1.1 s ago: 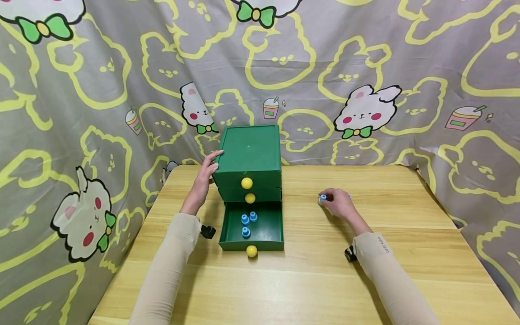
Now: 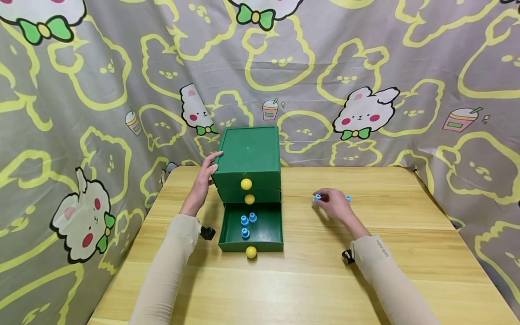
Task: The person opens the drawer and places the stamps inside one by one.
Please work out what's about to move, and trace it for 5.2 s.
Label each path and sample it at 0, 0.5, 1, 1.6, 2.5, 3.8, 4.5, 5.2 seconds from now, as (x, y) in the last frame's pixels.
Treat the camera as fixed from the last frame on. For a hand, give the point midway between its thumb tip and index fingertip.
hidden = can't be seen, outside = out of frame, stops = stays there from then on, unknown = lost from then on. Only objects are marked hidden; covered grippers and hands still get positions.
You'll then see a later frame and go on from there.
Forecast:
small blue stamp: (317, 198) (314, 199) (308, 201) (288, 210) (263, 224) (255, 229) stops
right hand: (316, 199) (313, 199) (305, 203) (285, 212) (260, 227) (253, 232) stops

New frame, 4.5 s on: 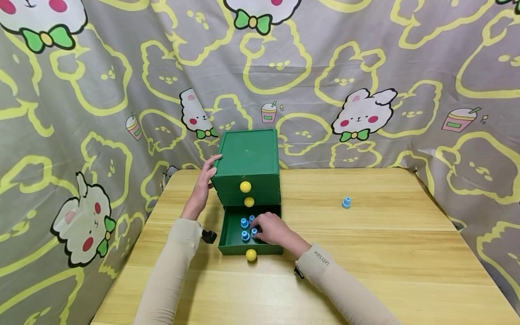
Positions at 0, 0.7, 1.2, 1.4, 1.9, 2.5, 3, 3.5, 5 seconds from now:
small blue stamp: (346, 203) (346, 203) (346, 203) (346, 203) (346, 203) (346, 203) (346, 203) (345, 201) (311, 204)
right hand: (252, 235) (251, 235) (259, 227) (265, 223) (281, 209) (328, 186) (347, 193) (344, 200) (310, 204)

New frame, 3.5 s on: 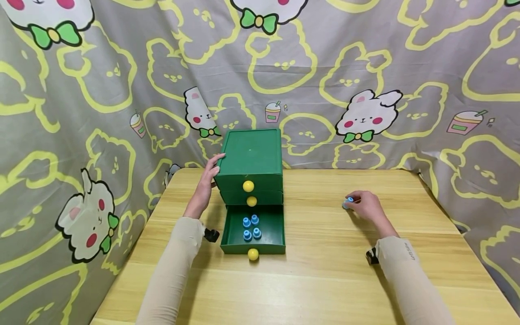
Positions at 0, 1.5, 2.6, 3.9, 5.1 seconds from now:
small blue stamp: (349, 202) (314, 204) (294, 206) (267, 218) (262, 224)
right hand: (347, 201) (313, 205) (293, 208) (265, 220) (259, 226)

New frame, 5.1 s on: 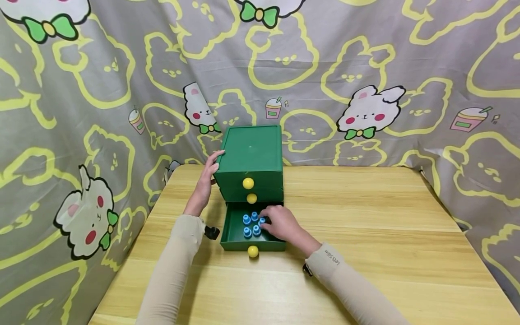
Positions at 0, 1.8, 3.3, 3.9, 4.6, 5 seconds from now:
right hand: (259, 223) (256, 225) (258, 237) (254, 257) (250, 257) (250, 255)

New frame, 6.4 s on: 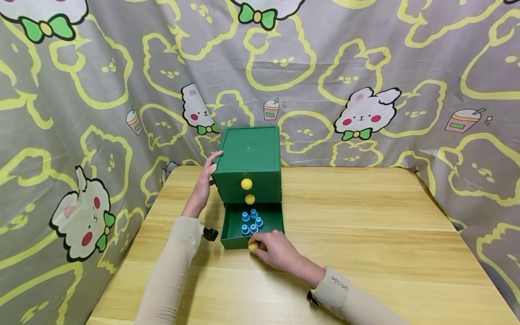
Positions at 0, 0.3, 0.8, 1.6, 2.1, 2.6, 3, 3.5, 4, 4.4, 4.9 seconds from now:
small blue stamp: (253, 229) (253, 227) (253, 222) (254, 213) hidden hidden hidden hidden hidden hidden hidden
small blue stamp: (258, 222) (258, 220) (259, 216) (259, 208) hidden hidden hidden hidden hidden hidden hidden
green drawer with yellow knob: (253, 228) (253, 227) (252, 224) (251, 219) (251, 215) (250, 214) (249, 212) stops
right hand: (249, 250) (249, 248) (249, 241) (249, 230) (250, 224) (250, 222) (250, 220) (250, 218) stops

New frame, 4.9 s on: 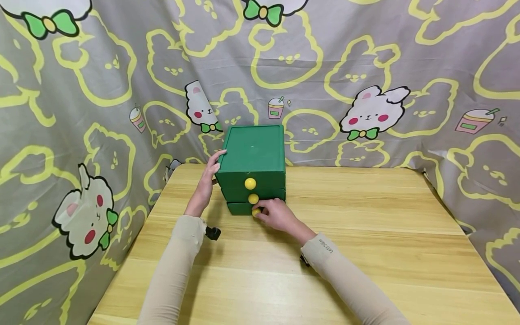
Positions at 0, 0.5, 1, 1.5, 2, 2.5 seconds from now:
right hand: (254, 214) (253, 215) (254, 214) (254, 214) (259, 215) (285, 213)

